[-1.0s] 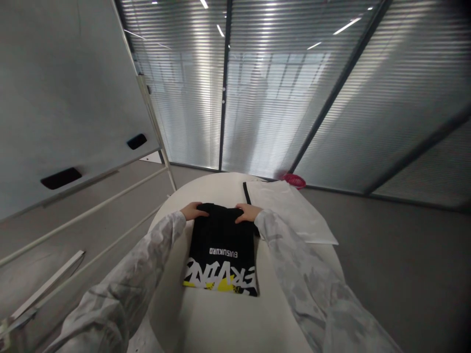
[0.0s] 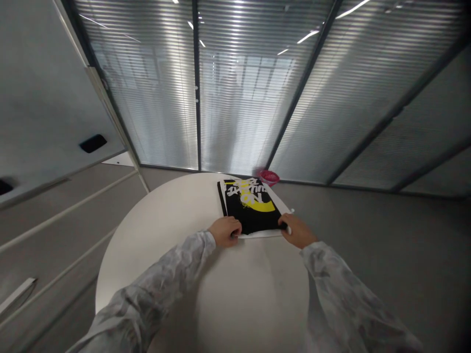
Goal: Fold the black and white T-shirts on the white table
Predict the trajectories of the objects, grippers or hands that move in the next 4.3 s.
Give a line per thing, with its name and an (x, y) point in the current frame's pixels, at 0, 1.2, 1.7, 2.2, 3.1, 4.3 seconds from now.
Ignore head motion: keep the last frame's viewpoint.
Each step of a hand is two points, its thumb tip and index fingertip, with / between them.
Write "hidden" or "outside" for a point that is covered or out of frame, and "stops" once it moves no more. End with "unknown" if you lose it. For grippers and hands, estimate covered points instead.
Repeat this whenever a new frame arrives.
left hand: (237, 239)/(238, 236) (240, 191)/(233, 182) (255, 210)/(250, 195) (209, 244)/(208, 223) (200, 274)/(199, 244) (199, 277)/(200, 246)
right hand: (284, 231)/(279, 228) (250, 192)/(250, 184) (259, 204)/(261, 193) unknown

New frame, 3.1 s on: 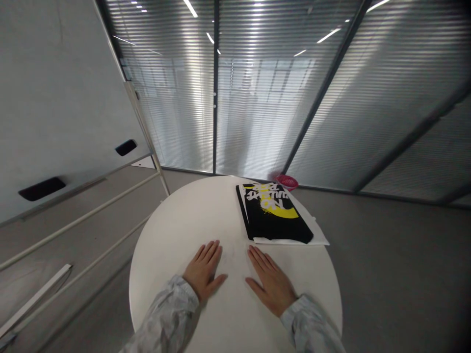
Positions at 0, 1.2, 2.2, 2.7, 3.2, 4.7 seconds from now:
black T-shirt with yellow and white print: (274, 212) (274, 212) (274, 212) (271, 213) (273, 217) (209, 241)
left hand: (224, 277)/(223, 247) (224, 279)/(223, 249) (224, 279)/(223, 250) (251, 243)/(249, 225) (253, 207)/(256, 207) (189, 227)/(185, 222)
right hand: (249, 278)/(249, 251) (249, 278)/(247, 252) (252, 274)/(248, 252) (288, 230)/(285, 224) (291, 209)/(287, 208) (212, 233)/(212, 218)

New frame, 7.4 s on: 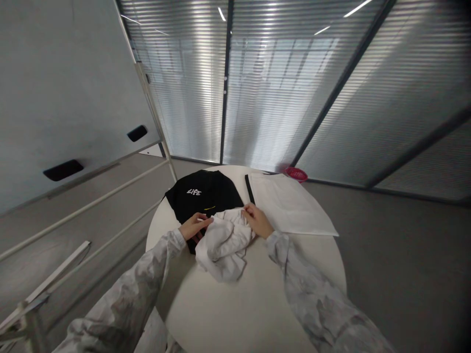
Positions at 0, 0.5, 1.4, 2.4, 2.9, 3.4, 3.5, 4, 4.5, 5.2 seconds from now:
white T-shirt: (224, 243) (226, 227) (237, 234) (205, 204) (199, 204) (193, 199) (193, 204) (189, 206) (199, 199) (196, 195)
left hand: (214, 219)/(209, 222) (207, 198)/(202, 202) (222, 216)/(213, 213) (188, 195)/(178, 190) (189, 188)/(183, 192) (157, 176)/(155, 179) (164, 183)/(161, 187) (172, 190)/(167, 191) (184, 200)/(178, 189) (168, 205)/(165, 208)
right hand: (241, 212)/(242, 213) (252, 196)/(253, 193) (261, 217)/(261, 219) (223, 208)/(226, 217) (198, 193)/(200, 186) (218, 196)/(220, 201) (216, 210)/(221, 214) (197, 183)/(198, 183) (216, 183)/(218, 175) (219, 179)/(220, 179)

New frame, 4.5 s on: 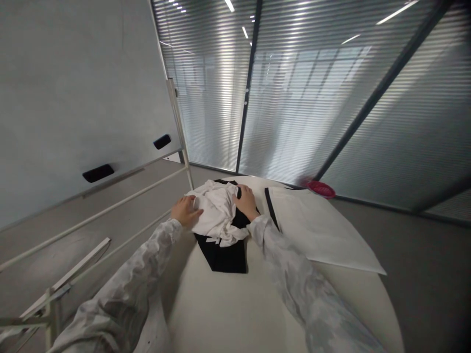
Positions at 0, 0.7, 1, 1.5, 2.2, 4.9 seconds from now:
white T-shirt: (324, 227) (324, 227) (324, 227) (321, 224) (326, 255) (231, 206)
left hand: (201, 210)/(196, 199) (186, 215)/(183, 217) (208, 234)/(208, 223) (215, 239)/(214, 239) (285, 250)/(278, 229) (209, 214)/(206, 208)
right hand: (235, 195)/(237, 186) (238, 191)/(238, 191) (236, 201)/(240, 197) (305, 223)/(308, 226) (305, 302)/(308, 310) (241, 218)/(240, 210)

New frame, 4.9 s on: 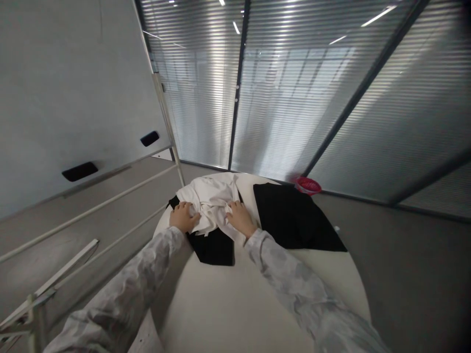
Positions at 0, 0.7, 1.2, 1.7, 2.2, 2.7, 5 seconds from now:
white T-shirt: (217, 201) (209, 232) (213, 234) (219, 231) (220, 227) (218, 278) (218, 278)
black garment with small white logo: (294, 218) (294, 218) (294, 218) (294, 218) (294, 218) (294, 217) (226, 202)
left hand: (198, 211)/(194, 205) (183, 212)/(183, 218) (198, 206)/(194, 201) (202, 202)/(203, 196) (203, 227)/(206, 212) (220, 211)/(217, 202) (206, 145)/(207, 147)
right hand: (229, 214)/(228, 205) (220, 240)/(223, 240) (227, 219)/(230, 208) (230, 215)/(231, 205) (236, 217)/(236, 212) (308, 221)/(304, 221) (270, 140)/(260, 145)

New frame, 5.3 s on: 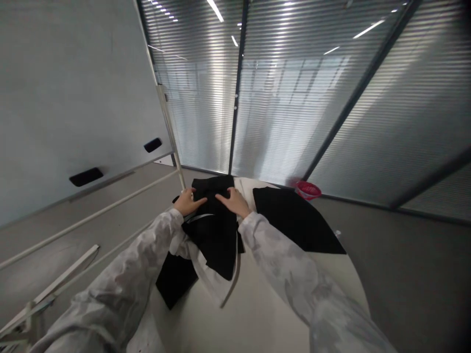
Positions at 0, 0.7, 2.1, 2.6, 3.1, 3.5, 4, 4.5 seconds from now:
black garment with small white logo: (213, 224) (199, 221) (204, 214) stops
black T-shirt with pink print: (296, 220) (296, 220) (293, 257) (286, 262) (289, 249) (277, 249) (242, 194) (214, 213)
left hand: (205, 199)/(196, 191) (173, 207)/(166, 206) (293, 332)/(296, 316) (281, 248)/(270, 231) (250, 208)/(252, 209) (254, 234)/(250, 226) (203, 143)/(201, 141) (200, 212)/(190, 202)
right hand: (220, 195)/(226, 193) (229, 219)/(231, 223) (315, 260)/(312, 248) (303, 246)/(308, 242) (347, 231)/(339, 232) (302, 242)/(308, 241) (291, 165)/(287, 161) (232, 217)/(240, 203)

